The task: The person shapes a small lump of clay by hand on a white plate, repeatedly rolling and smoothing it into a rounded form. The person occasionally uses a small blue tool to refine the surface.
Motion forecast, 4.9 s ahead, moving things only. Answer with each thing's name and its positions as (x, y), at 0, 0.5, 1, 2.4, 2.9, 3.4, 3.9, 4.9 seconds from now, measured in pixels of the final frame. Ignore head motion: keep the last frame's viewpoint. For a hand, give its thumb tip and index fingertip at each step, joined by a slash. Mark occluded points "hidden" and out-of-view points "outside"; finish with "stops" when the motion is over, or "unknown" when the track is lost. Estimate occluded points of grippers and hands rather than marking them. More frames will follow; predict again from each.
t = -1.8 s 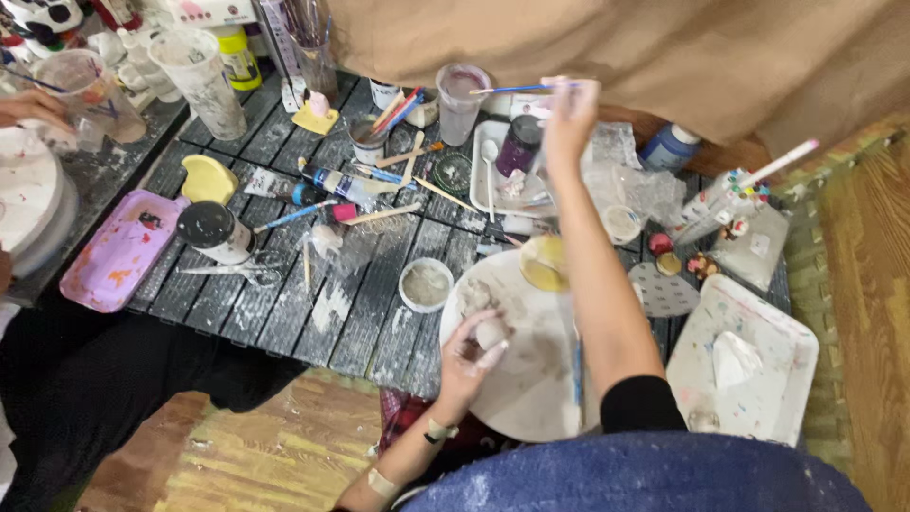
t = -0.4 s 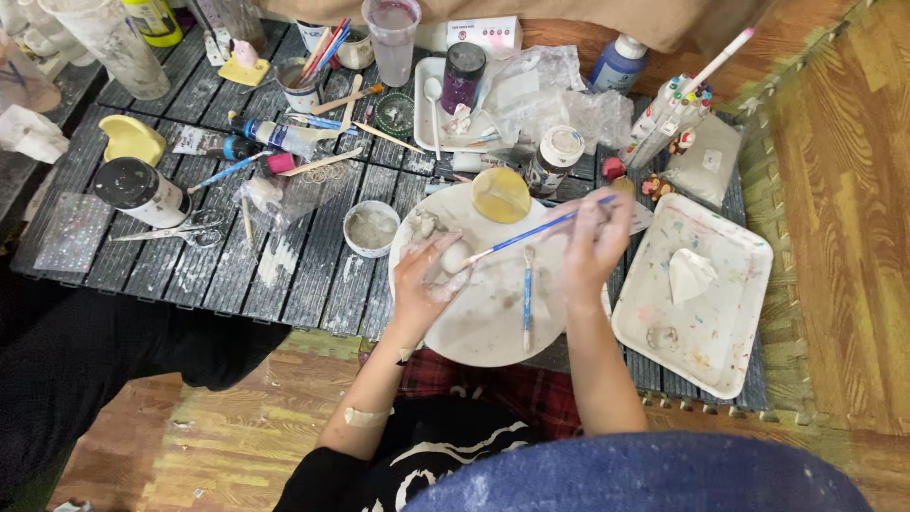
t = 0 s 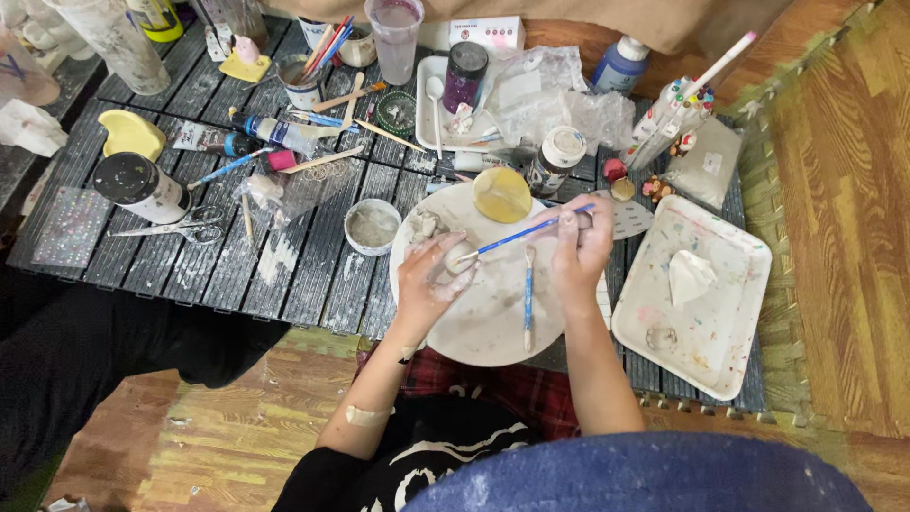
thin blue paintbrush: (523, 233) (551, 230) (531, 239) (551, 244) (512, 234) stops
smooth gray clay ball: (459, 259) (456, 258) (450, 259) (456, 263) (473, 280) (464, 294) (474, 284) hidden
rough gray clay lump: (424, 226) (424, 226) (424, 226) (424, 226) (424, 226) (411, 254) (413, 255) (424, 225)
left hand: (475, 271)/(462, 237) (472, 268)/(457, 236) (468, 269)/(455, 240) (474, 273)/(463, 243) (494, 293)/(490, 257) (432, 262)/(423, 239) (428, 265)/(423, 247) (464, 290)/(468, 266)
right hand: (574, 207)/(579, 202) (613, 215)/(614, 208) (596, 225)/(595, 221) (604, 224)/(611, 212) (487, 278)/(481, 251) (460, 309)/(462, 278) (457, 292)/(461, 267) (475, 286)/(473, 272)

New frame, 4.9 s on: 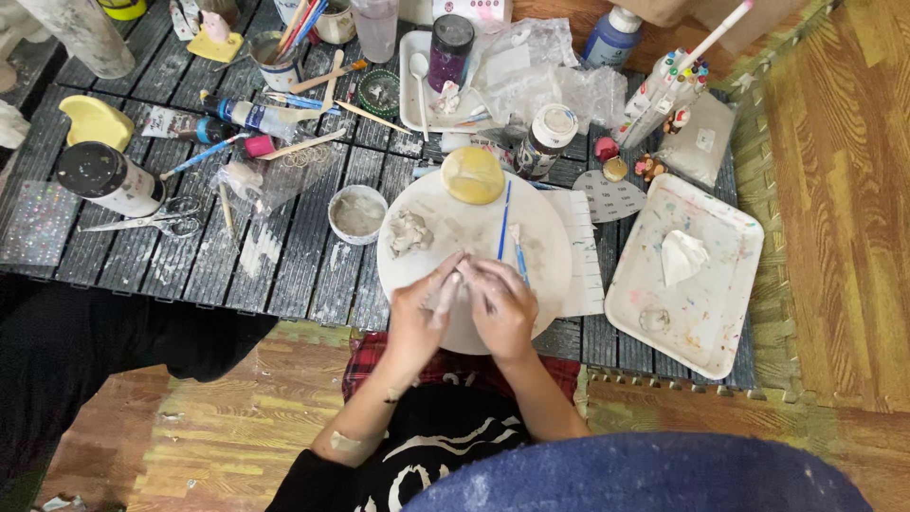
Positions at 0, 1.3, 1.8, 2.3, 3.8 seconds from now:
left hand: (456, 279)/(460, 253) (451, 280)/(465, 271) (418, 235)/(478, 214) (471, 297)/(483, 225) (469, 290)/(465, 265)
right hand: (468, 273)/(465, 260) (466, 283)/(465, 267) (449, 292)/(454, 262) (519, 280)/(524, 193) (485, 287)/(484, 268)

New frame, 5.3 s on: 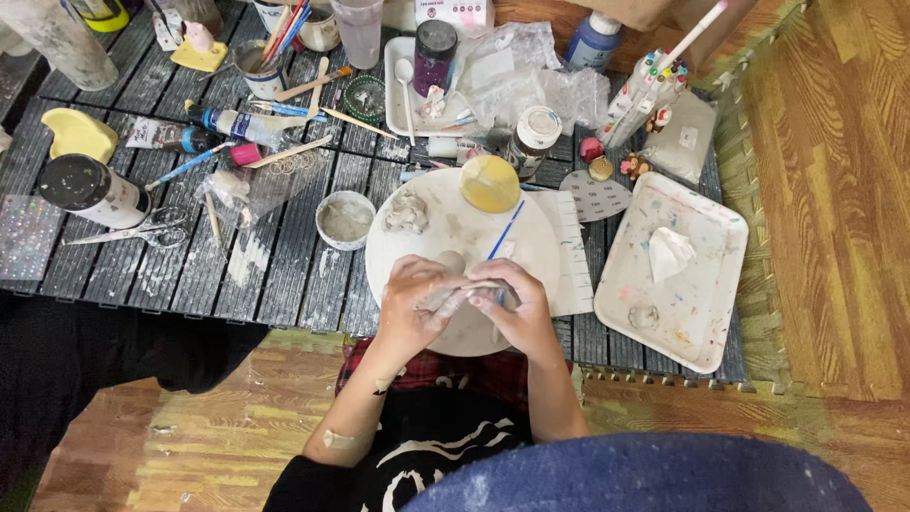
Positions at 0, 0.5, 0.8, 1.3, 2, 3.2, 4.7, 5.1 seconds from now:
smooth gray clay ball: (451, 262) (451, 262) (451, 262) (451, 262) (448, 268) (456, 255) (472, 268) (467, 265)
small gray clay piece: (466, 287) (468, 285) (470, 281) (470, 281) (495, 270) (493, 270) (475, 284) hidden
left hand: (467, 297)/(467, 281) (469, 290)/(472, 279) (466, 292)/(461, 262) (467, 290)/(456, 266) (451, 292)/(453, 243) (469, 269)/(456, 234) (466, 286)/(469, 244) (460, 277)/(464, 243)
right hand: (478, 298)/(477, 280) (476, 292)/(478, 280) (485, 279)/(477, 268) (483, 284)/(479, 274) (505, 259)/(501, 247) (492, 271)/(501, 249) (484, 262)/(478, 240) (482, 270)/(473, 243)

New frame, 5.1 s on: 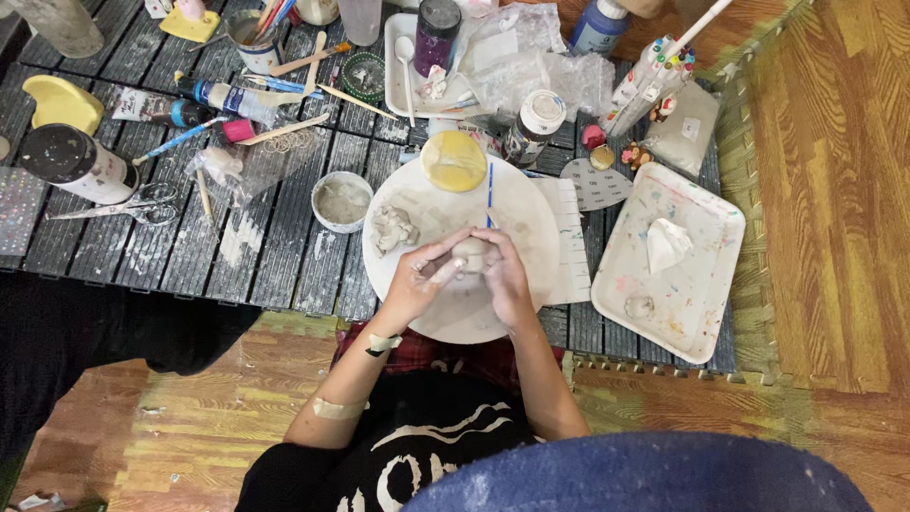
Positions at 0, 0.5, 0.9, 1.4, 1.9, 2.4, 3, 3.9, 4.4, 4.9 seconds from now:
smooth gray clay ball: (471, 255) (470, 255) (471, 262) (473, 264) (469, 262) (488, 267) stops
left hand: (462, 266)/(468, 231) (464, 275)/(466, 235) (475, 284)/(474, 240) (474, 287)/(477, 244) (466, 276)/(474, 246) (487, 295)/(483, 247) stops
right hand: (486, 260)/(477, 232) (473, 268)/(475, 236) (479, 270)/(480, 248) (497, 271)/(482, 241) (479, 268)/(478, 246) (508, 255)/(486, 244) (507, 248)/(474, 241) (505, 251)/(480, 251) (499, 255)/(487, 244) (507, 251)/(479, 236)

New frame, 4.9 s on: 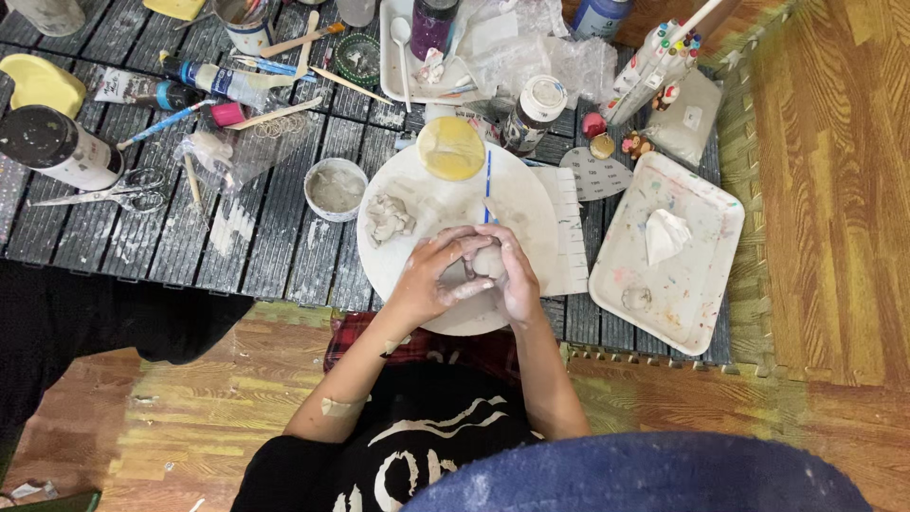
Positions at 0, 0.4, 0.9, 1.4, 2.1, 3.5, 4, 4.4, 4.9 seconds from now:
right hand: (507, 242)/(478, 226) (489, 259)/(484, 221) (490, 265)/(488, 220) (497, 252)/(477, 226) (498, 247)/(464, 226) (505, 246)/(469, 227) (498, 254)/(476, 231) (509, 245)/(481, 227) (505, 244)/(478, 225)

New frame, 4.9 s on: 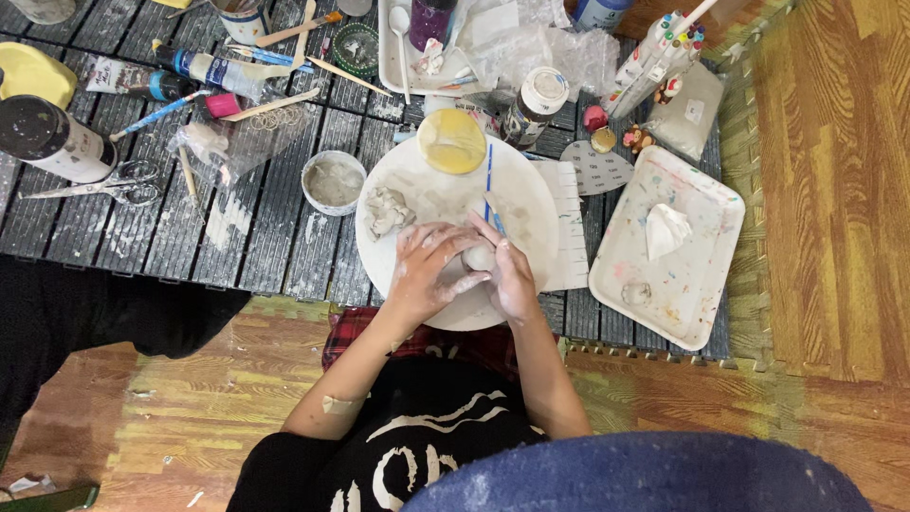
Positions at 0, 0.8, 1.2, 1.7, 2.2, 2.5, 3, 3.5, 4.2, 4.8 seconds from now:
right hand: (505, 239)/(478, 220) (494, 251)/(475, 220) (495, 246)/(472, 221) (488, 247)/(468, 219) (494, 247)/(466, 227) (484, 249)/(461, 237) (481, 253)/(462, 229) (504, 240)/(480, 223) (464, 265)/(472, 230) (492, 247)/(476, 223)

